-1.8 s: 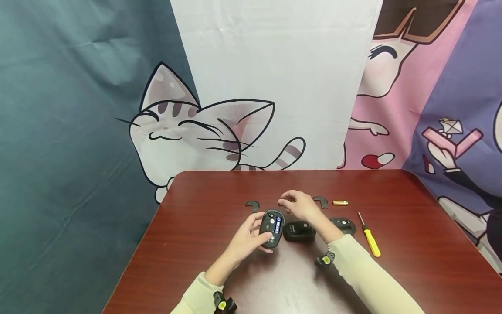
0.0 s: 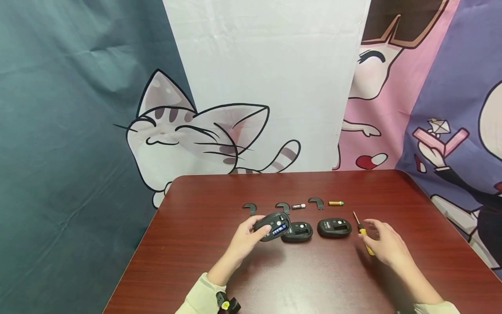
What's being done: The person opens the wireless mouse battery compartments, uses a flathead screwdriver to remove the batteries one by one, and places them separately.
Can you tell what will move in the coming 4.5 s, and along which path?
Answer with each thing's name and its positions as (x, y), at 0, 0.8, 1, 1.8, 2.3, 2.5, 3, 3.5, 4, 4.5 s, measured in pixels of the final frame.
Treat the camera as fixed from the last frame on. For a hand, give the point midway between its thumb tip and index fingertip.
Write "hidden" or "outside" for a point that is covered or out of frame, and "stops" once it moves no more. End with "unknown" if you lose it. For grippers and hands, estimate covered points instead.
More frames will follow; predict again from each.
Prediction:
black wireless mouse: (272, 226) (277, 226) (278, 226) (279, 226) (282, 226) (284, 227) (290, 228) (294, 231) stops
yellow-handled screwdriver: (364, 235) (365, 235) (364, 234) (387, 216) (383, 214) (379, 216) (366, 220) (359, 223) (353, 225) (341, 227)
blue battery: (278, 229) (284, 230) (285, 231) (287, 229) (289, 231) (291, 232) (298, 235) (301, 237) stops
left hand: (270, 224) (274, 225) (274, 225) (276, 225) (279, 225) (280, 226) (287, 228) (291, 230) stops
right hand: (364, 230) (365, 238) (366, 240) (393, 221) (389, 213) (387, 213) (371, 215) (363, 215) (351, 221) (341, 224)

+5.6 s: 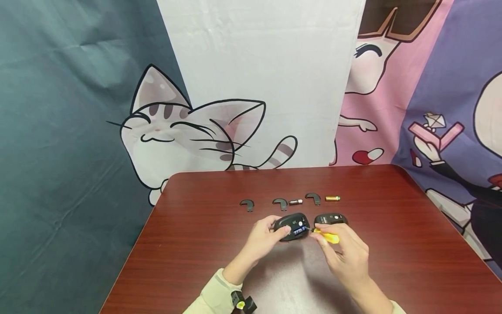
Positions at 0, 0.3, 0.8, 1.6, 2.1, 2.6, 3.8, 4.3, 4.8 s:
yellow-handled screwdriver: (323, 234) (322, 234) (332, 229) (332, 230) (337, 222) (324, 230) (332, 215) (340, 212) (352, 212)
left hand: (289, 228) (289, 228) (288, 224) (288, 225) (285, 221) (285, 222) (287, 223) (283, 221) (281, 222)
right hand: (318, 233) (317, 232) (332, 226) (332, 225) (346, 216) (325, 224) (341, 211) (351, 207) (363, 208)

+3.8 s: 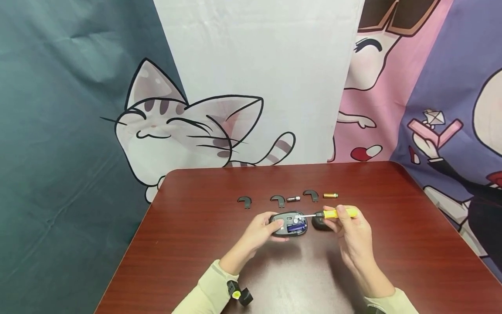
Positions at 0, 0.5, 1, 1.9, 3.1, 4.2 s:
black wireless mouse: (288, 224) (285, 222) (282, 223) (275, 226) (272, 229) (274, 226)
yellow-handled screwdriver: (329, 214) (338, 210) (351, 210) (365, 208) (373, 220) (368, 223)
blue battery: (296, 228) (293, 225) (290, 226) (283, 229) (280, 233) (282, 229)
left hand: (284, 221) (281, 220) (278, 220) (272, 223) stops
right hand: (339, 209) (349, 205) (361, 206) (370, 211) (372, 220) (370, 226)

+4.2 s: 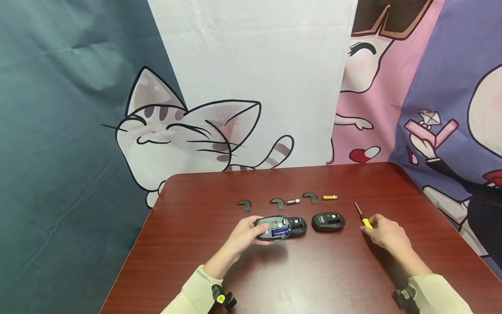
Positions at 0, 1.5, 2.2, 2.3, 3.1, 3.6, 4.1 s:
black wireless mouse: (273, 228) (274, 225) (270, 226) (267, 225) (254, 226) stops
blue battery: (281, 231) (282, 228) (279, 229) (279, 226) (272, 207) (265, 206) (262, 206)
left hand: (270, 225) (270, 222) (267, 222) (264, 222) (250, 223) stops
right hand: (369, 227) (296, 225) (287, 230) (287, 228) (278, 208) (269, 207) (265, 207)

